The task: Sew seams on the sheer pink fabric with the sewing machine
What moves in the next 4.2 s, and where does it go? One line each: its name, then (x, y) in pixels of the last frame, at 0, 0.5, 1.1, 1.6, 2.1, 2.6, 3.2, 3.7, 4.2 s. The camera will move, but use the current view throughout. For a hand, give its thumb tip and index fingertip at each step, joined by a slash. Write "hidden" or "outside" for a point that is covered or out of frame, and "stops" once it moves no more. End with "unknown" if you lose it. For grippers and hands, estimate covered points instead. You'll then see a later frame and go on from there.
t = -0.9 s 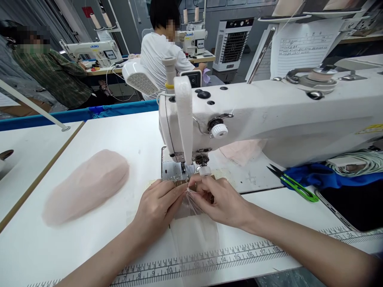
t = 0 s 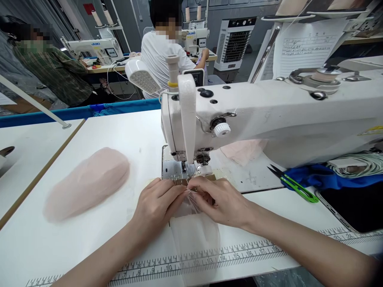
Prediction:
sheer pink fabric piece: (195, 226) (198, 230) (193, 250) (188, 232) (189, 214) (189, 209) (192, 207) (191, 207) (189, 193)
left hand: (182, 191)/(186, 191) (186, 195)/(194, 188) (190, 214)/(185, 223) (180, 193)/(178, 182) (184, 196)/(189, 185) (185, 190)/(188, 178) (186, 188)/(188, 177) (185, 186)/(187, 174) (179, 228)/(178, 230)
right hand: (196, 194)/(189, 191) (199, 195)/(192, 196) (198, 219)/(195, 223) (188, 186)/(189, 191) (199, 169)/(200, 171) (194, 183)/(190, 179) (195, 180)/(192, 179) (197, 177)/(191, 175) (208, 203)/(211, 211)

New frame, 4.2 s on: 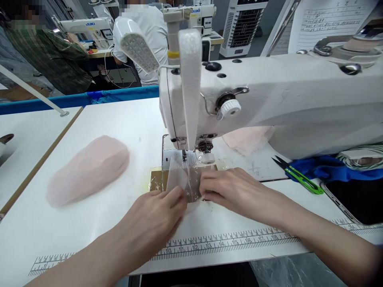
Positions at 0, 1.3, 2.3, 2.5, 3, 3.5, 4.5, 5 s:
sheer pink fabric piece: (189, 182) (185, 168) (186, 164) (186, 165) (186, 164) (187, 166) (189, 174) (187, 169)
left hand: (179, 215)/(178, 217) (170, 170)/(184, 169) (179, 164)/(183, 160) (181, 166)/(183, 163) (185, 166)/(179, 169) (181, 167)/(168, 183) (183, 189)/(193, 180) (182, 176)/(191, 167)
right hand: (209, 192)/(212, 200) (202, 168)/(194, 170) (201, 160)/(194, 162) (201, 160)/(194, 163) (198, 160)/(192, 161) (198, 163)/(193, 167) (201, 178)/(196, 185) (200, 167)/(193, 171)

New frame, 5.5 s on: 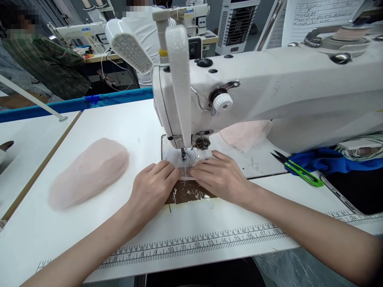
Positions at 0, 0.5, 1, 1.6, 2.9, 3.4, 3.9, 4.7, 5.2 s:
sheer pink fabric piece: (186, 167) (186, 162) (187, 171) (186, 167) (184, 162) (183, 159) (181, 166) (187, 180) (187, 181)
left hand: (169, 173)/(177, 177) (181, 168)/(184, 174) (183, 185)/(190, 178) (181, 179)/(189, 170) (178, 174)/(187, 166) (179, 171)/(186, 163) (182, 178)/(179, 167) (180, 175)/(185, 165) (181, 177)/(185, 164)
right hand: (197, 169)/(195, 177) (193, 161)/(191, 162) (198, 174)/(194, 182) (196, 168)/(192, 174) (197, 164)/(189, 167) (201, 160)/(192, 166) (200, 161)/(190, 164) (197, 166)/(193, 170) (194, 168)/(192, 164)

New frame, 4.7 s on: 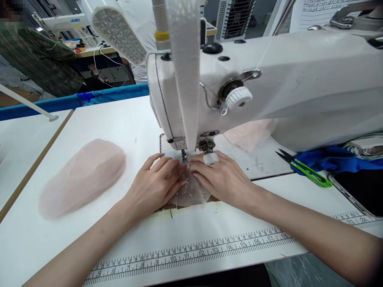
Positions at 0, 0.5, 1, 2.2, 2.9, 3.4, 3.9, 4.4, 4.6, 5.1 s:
sheer pink fabric piece: (189, 183) (189, 184) (189, 184) (188, 178) (189, 174) (187, 169) (186, 168) (184, 163) (184, 161) (184, 159)
right hand: (199, 169)/(195, 172) (196, 170)/(194, 166) (196, 171)/(193, 164) (199, 184)/(195, 187) (200, 175)/(192, 178) (197, 177)/(190, 175) (196, 177)/(189, 175) (193, 175)/(189, 170) (193, 172)/(188, 167) (193, 170)/(190, 163)

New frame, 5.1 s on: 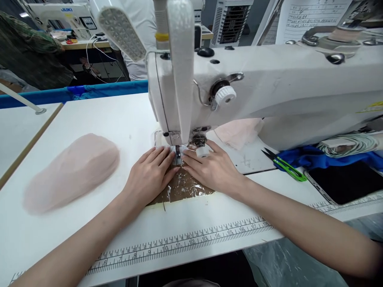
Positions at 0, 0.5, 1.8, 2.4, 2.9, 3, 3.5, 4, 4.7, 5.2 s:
sheer pink fabric piece: (178, 155) (168, 166) (178, 199) (175, 196) (179, 195) (178, 195) (179, 194) (179, 195) (172, 211) (176, 191)
left hand: (178, 168)/(176, 152) (181, 198)/(204, 193) (168, 181)/(183, 177) (179, 177)/(182, 178) (178, 176)/(180, 180) (179, 177)/(181, 179) (179, 176)/(181, 179) (178, 177)/(178, 183) (182, 188)/(175, 198) (171, 182)/(186, 173)
right hand: (186, 165)/(184, 159) (193, 159)/(188, 157) (194, 183)/(187, 177) (185, 176)/(185, 175) (186, 177)/(182, 177) (185, 176)/(183, 175) (186, 176)/(183, 176) (185, 182)/(180, 180) (185, 184)/(183, 188) (185, 166)/(185, 170)

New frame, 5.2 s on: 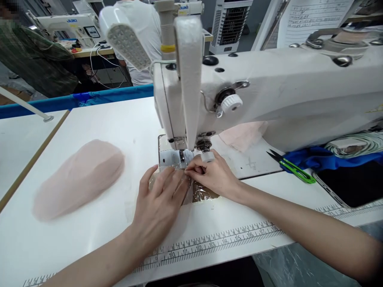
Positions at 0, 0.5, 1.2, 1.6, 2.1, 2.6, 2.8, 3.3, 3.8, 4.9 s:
sheer pink fabric piece: (181, 195) (180, 196) (180, 194) (180, 195) (178, 190) (183, 174) (184, 166) (187, 174) (185, 173) (183, 168)
left hand: (176, 186)/(191, 177) (181, 180)/(191, 171) (184, 176)/(190, 165) (184, 176)/(188, 165) (181, 176)/(187, 164) (162, 179)/(174, 183) (181, 172)/(183, 175) (182, 185)/(189, 176) (180, 185)/(191, 176) (178, 181)/(186, 171)
right hand: (189, 170)/(189, 174) (201, 171)/(189, 169) (199, 170)/(191, 168) (199, 170)/(191, 167) (198, 168)/(189, 164) (195, 170)/(191, 174) (195, 163)/(192, 166) (198, 174)/(197, 180) (198, 173)/(197, 181) (196, 169)/(188, 171)

